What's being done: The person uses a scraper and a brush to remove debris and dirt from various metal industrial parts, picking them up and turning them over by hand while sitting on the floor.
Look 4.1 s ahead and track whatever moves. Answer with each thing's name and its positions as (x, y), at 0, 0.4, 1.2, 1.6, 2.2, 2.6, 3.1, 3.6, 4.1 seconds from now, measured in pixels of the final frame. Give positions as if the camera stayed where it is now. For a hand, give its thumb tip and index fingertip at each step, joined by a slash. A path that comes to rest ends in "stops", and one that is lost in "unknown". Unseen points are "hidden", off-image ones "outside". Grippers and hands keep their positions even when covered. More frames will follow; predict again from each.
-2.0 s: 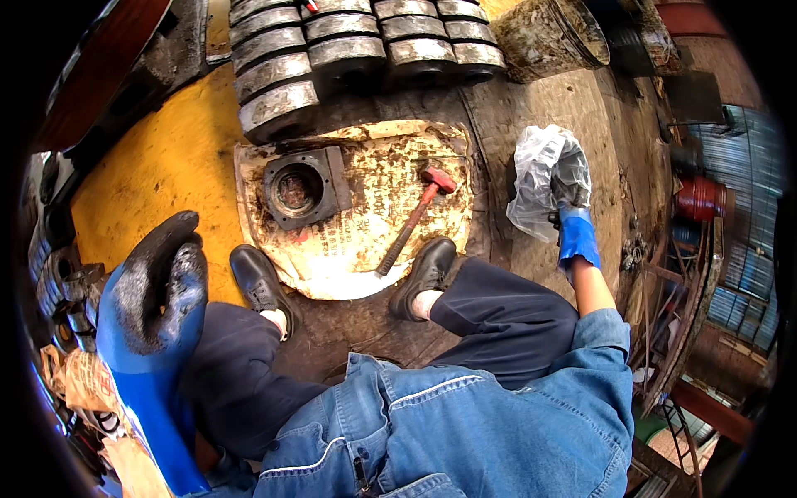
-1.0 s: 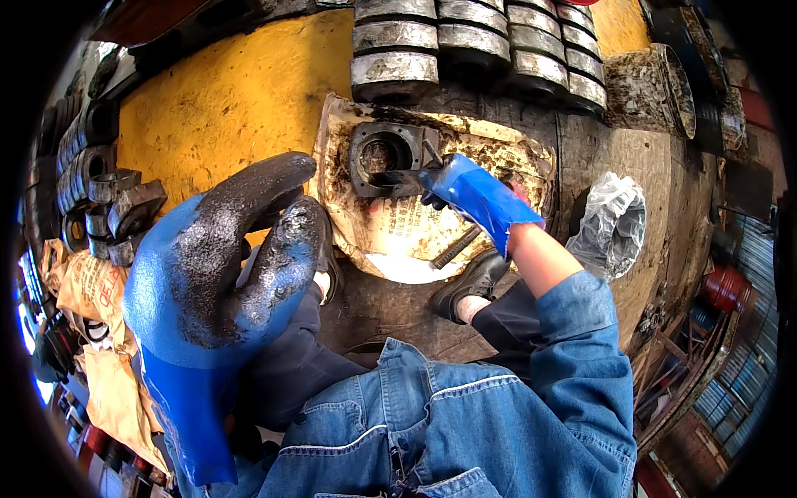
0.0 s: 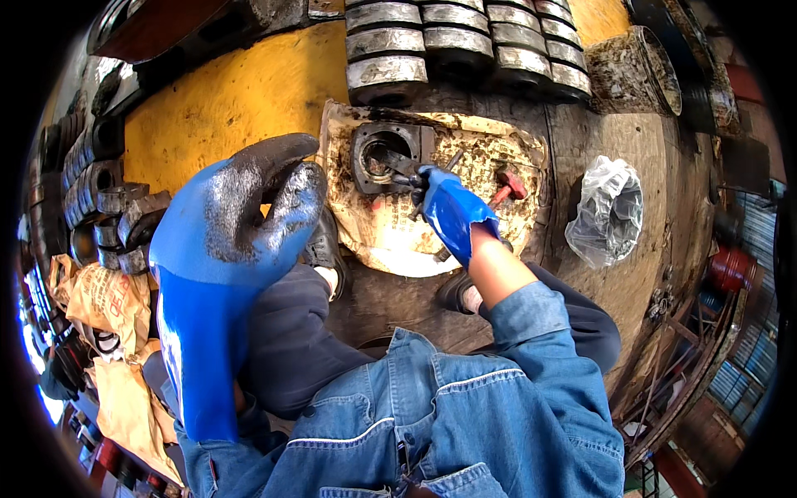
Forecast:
flat metal scraper: (398, 163) (380, 167) (391, 147) (386, 118) (375, 117) (373, 117) (538, 140) (597, 260) (605, 286)
long steel bolt: (436, 184) (409, 188) hidden hidden hidden hidden (564, 192) hidden hidden
left hand: (287, 189)/(287, 154) (284, 186)/(281, 152) (332, 186)/(325, 142) (316, 190)/(300, 133) (319, 195)/(311, 151) (324, 178)/(319, 151) (330, 144)/(309, 130) (327, 140)/(309, 142) (327, 144)/(307, 137)
right hand: (409, 169)/(408, 174) (397, 172)/(390, 173) (418, 154)/(417, 149) (419, 144)/(415, 144) (411, 138)/(411, 137) (400, 145)/(407, 143) (569, 171)/(562, 157) (598, 280)/(597, 277) (615, 279)/(613, 280)

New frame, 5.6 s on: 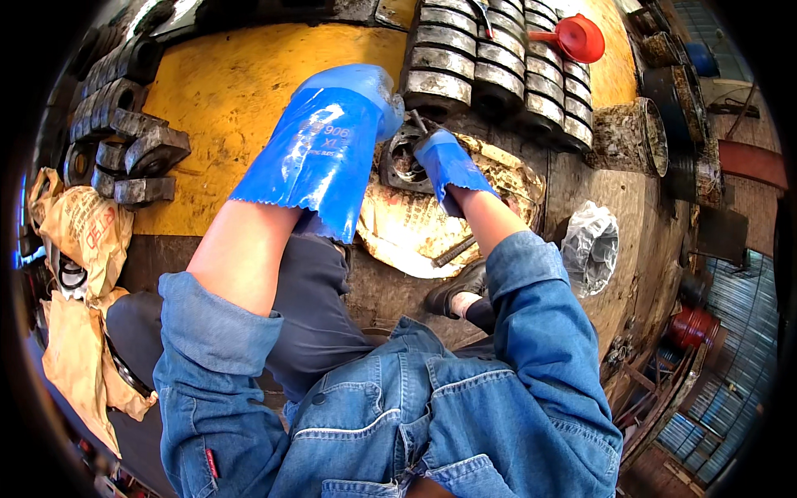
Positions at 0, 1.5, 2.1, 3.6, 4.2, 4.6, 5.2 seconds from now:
flat metal scraper: hidden (430, 158) (420, 152) (570, 296) (577, 214) (487, 196) (472, 213)
long steel bolt: (420, 123) hidden hidden (557, 302) (587, 206) (533, 217) (460, 233)
left hand: (392, 101)/(370, 97) (397, 114)/(374, 106) (400, 112)/(382, 102) (413, 103)/(394, 98) (421, 110)/(406, 102) (374, 122)/(362, 126) (383, 136)/(388, 144)
right hand: (421, 149)/(420, 151) (439, 181)/(439, 175) (418, 190)/(413, 185) (562, 309)/(562, 307) (575, 220)/(575, 214) (479, 228)/(481, 220) (373, 163)/(384, 164)

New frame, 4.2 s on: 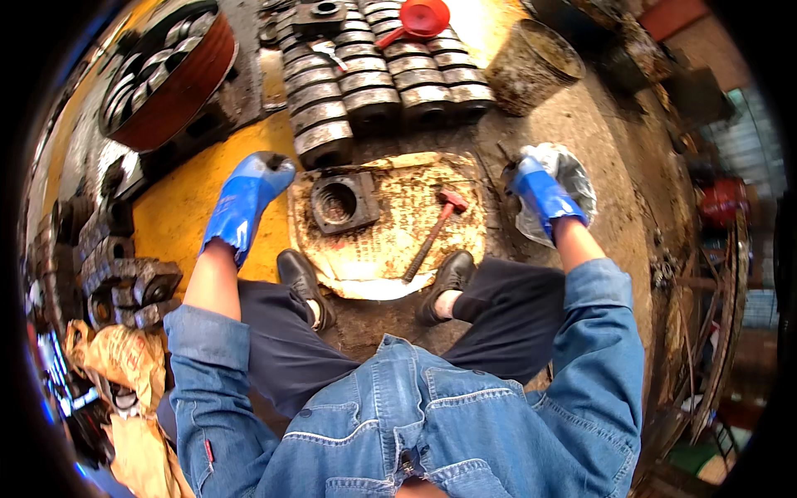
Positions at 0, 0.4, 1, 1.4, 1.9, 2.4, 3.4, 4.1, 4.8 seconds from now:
square metal bearing housing: (344, 202) (344, 202) (357, 205) (369, 203) (376, 192) (230, 213) (149, 246) stops
round-topped metal bearing housing: (324, 144) (324, 144) (324, 144) (324, 144) (324, 144) (324, 144) (324, 144) (324, 144) (341, 139)
flat metal scraper: (508, 168) (435, 200) (427, 214) stops
long steel bolt: (504, 154) (467, 195) (422, 243) stops
left hand: (293, 167)/(288, 166) (286, 190)/(284, 197) (309, 196)/(321, 200) (328, 189)/(341, 196) (333, 194)/(350, 192) (209, 223)/(217, 224) (152, 248)/(159, 236) (290, 161)/(284, 148) (328, 137)/(327, 125)
right hand: (510, 175)/(509, 169) (442, 231)/(444, 223) (318, 220)/(329, 216) (360, 210)/(364, 207) (389, 196)/(388, 187) (215, 212)/(221, 206) (399, 203)/(394, 193) (401, 196)/(404, 195) (339, 145)/(333, 153)

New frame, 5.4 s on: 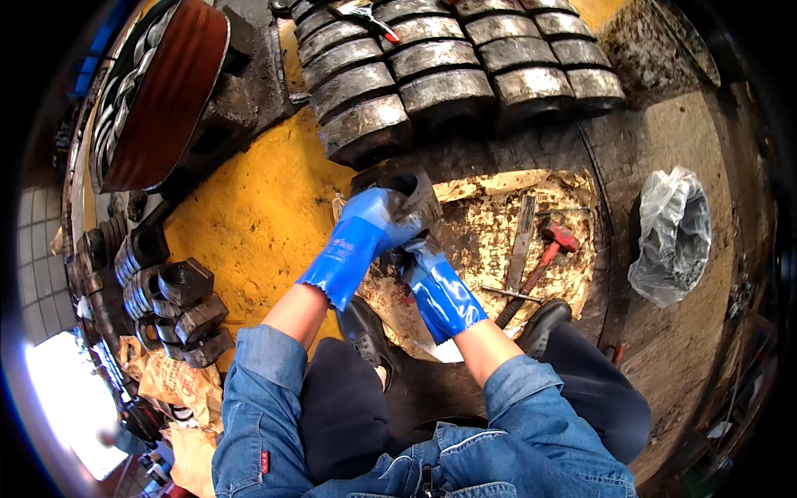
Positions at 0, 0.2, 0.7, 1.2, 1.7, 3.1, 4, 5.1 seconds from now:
round-topped metal bearing housing: (405, 203) (387, 196) (387, 229) (409, 241) (397, 244) (406, 199) (383, 201) (388, 185)
grease-stained paper sack: (479, 253) (479, 253) (479, 253) (479, 253) (479, 253) (479, 253) (450, 250) (453, 239)
left hand: (415, 219)/(404, 203) (390, 211)/(381, 203) (368, 240)/(354, 224) (415, 239)/(404, 225) (375, 258)/(382, 203) (383, 210)/(378, 184) (367, 227)/(356, 188) (374, 212)/(361, 164)
right hand: (401, 230)/(396, 224) (375, 228)/(375, 216) (341, 277)/(346, 251) (377, 264)/(374, 257) (432, 277)/(449, 255) (416, 209)/(434, 191) (564, 182)/(574, 173) (469, 211)/(470, 202)

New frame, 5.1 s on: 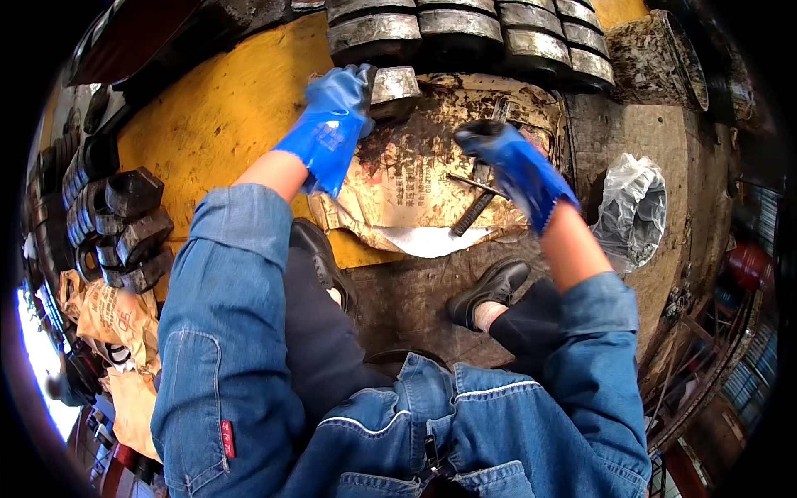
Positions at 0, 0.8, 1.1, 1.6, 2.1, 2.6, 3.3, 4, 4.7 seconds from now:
round-topped metal bearing housing: (392, 92) (403, 126) (413, 122) (385, 88) (382, 91) stops
flat metal scraper: (498, 116) (498, 116) (498, 116) (498, 116) (498, 116) (452, 183) (348, 79) (386, 115) hidden
long steel bolt: (477, 184) (477, 184) (477, 184) (477, 184) (476, 188) (454, 182) (371, 71) (411, 116) (422, 116)
red hammer: (483, 203) (483, 203) (483, 203) (483, 203) (483, 203) (483, 203) (505, 180) (513, 194) (462, 193)
left hand: (366, 118)/(364, 72) (373, 135)/(378, 119) (373, 121)/(379, 103) (347, 101)/(345, 86) (356, 112)/(358, 97) (426, 194)/(428, 171) (302, 124)/(335, 102) (346, 123)/(363, 101) (388, 112)/(394, 103)
right hand: (460, 138)/(460, 132) (395, 140)/(383, 140) (392, 130)/(383, 131) (379, 126)/(381, 119) (510, 212)/(512, 201) (480, 195)/(479, 189) (494, 182)/(501, 191) (496, 198)/(488, 201) (448, 230)/(438, 222)

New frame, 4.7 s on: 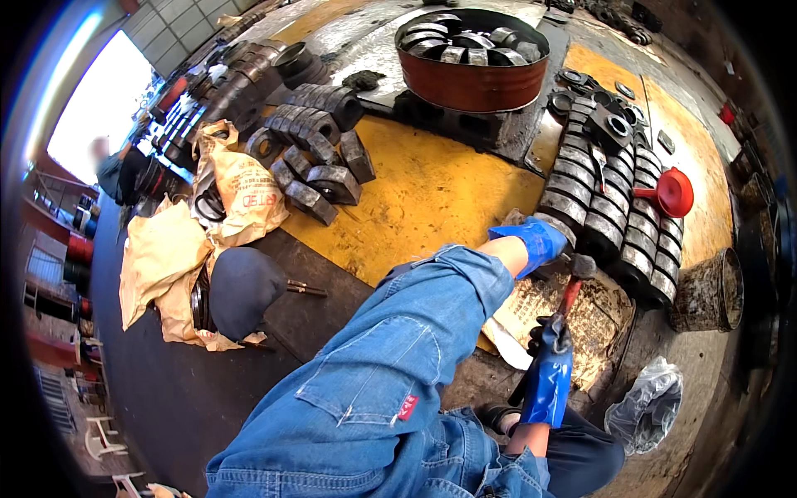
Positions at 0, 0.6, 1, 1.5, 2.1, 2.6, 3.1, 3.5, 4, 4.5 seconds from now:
round-topped metal bearing housing: (554, 234) (554, 234) (554, 234) (554, 234) (554, 234) (554, 234) (549, 249) (542, 255) stops
flat metal scraper: hidden hidden (535, 272) (536, 267) (575, 288) (604, 305) (577, 316) (572, 317) (585, 266) (552, 260)
long steel bolt: (569, 253) (571, 256) (545, 279) (549, 278) (586, 289) (618, 298) (583, 315) (582, 323) (626, 286) (595, 252)
red hammer: (567, 303) (576, 305) (558, 309) (571, 358) (564, 348) stops
left hand: (550, 247)/(553, 246) (550, 251)/(552, 243) (522, 263)/(526, 260) (516, 254)/(520, 255) (513, 306)/(514, 301) (514, 229)/(514, 213) (536, 225)/(539, 213) (519, 245)/(522, 230) (519, 253)/(527, 233) (528, 248)/(532, 229)
right hand: (551, 317)/(543, 317) (551, 320)/(543, 317) (549, 319)/(539, 320) (562, 350)/(568, 359) (518, 328)/(524, 320) (598, 316)/(602, 323) (576, 323)/(577, 331) (577, 327)/(573, 340) (608, 278)/(595, 281) (577, 258)/(573, 261)

